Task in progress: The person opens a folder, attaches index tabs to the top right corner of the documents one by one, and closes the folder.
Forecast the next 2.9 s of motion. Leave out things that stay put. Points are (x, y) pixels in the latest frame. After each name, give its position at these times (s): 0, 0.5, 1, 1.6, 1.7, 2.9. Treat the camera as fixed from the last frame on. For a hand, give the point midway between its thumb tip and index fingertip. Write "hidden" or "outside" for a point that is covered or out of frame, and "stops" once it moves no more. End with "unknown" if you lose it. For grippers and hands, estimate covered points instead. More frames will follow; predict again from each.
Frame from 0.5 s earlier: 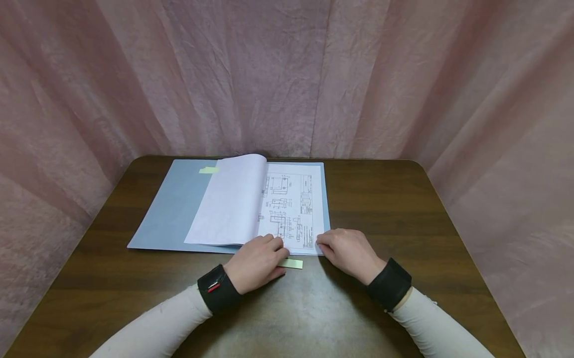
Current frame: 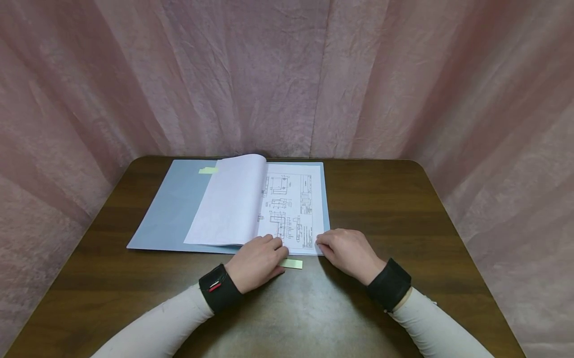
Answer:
pad of green index tabs: (289, 264) (289, 264) (291, 263) (291, 266) (291, 266) (300, 228)
left hand: (283, 264) (283, 263) (284, 263) (283, 267) (282, 268) (291, 232)

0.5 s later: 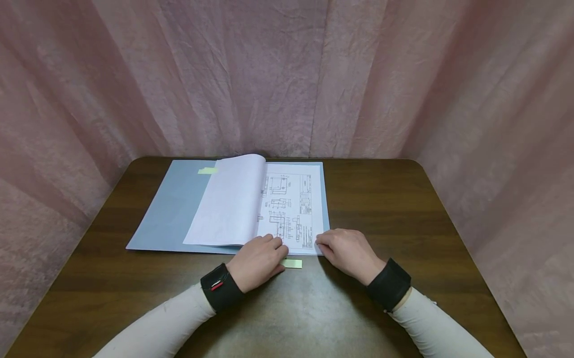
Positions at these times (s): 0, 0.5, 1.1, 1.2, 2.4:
pad of green index tabs: (289, 264) (290, 263) (290, 266) (290, 266) (300, 228)
left hand: (283, 263) (284, 263) (283, 268) (282, 268) (290, 232)

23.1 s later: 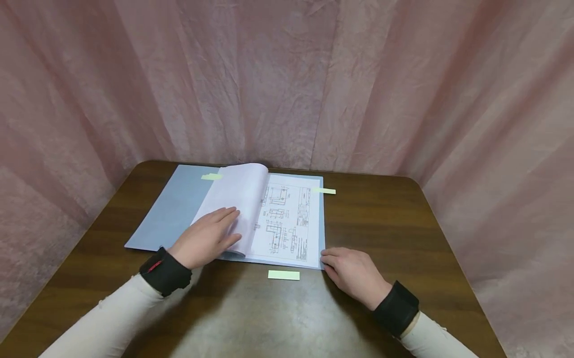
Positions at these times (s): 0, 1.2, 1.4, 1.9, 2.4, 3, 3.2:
light blue folder with documents: (237, 213) (237, 213) (237, 213) (237, 211) (237, 208) (243, 205) (247, 205)
left hand: (236, 225) (152, 229) (147, 227) (142, 220) (139, 198) (163, 182) (177, 183)

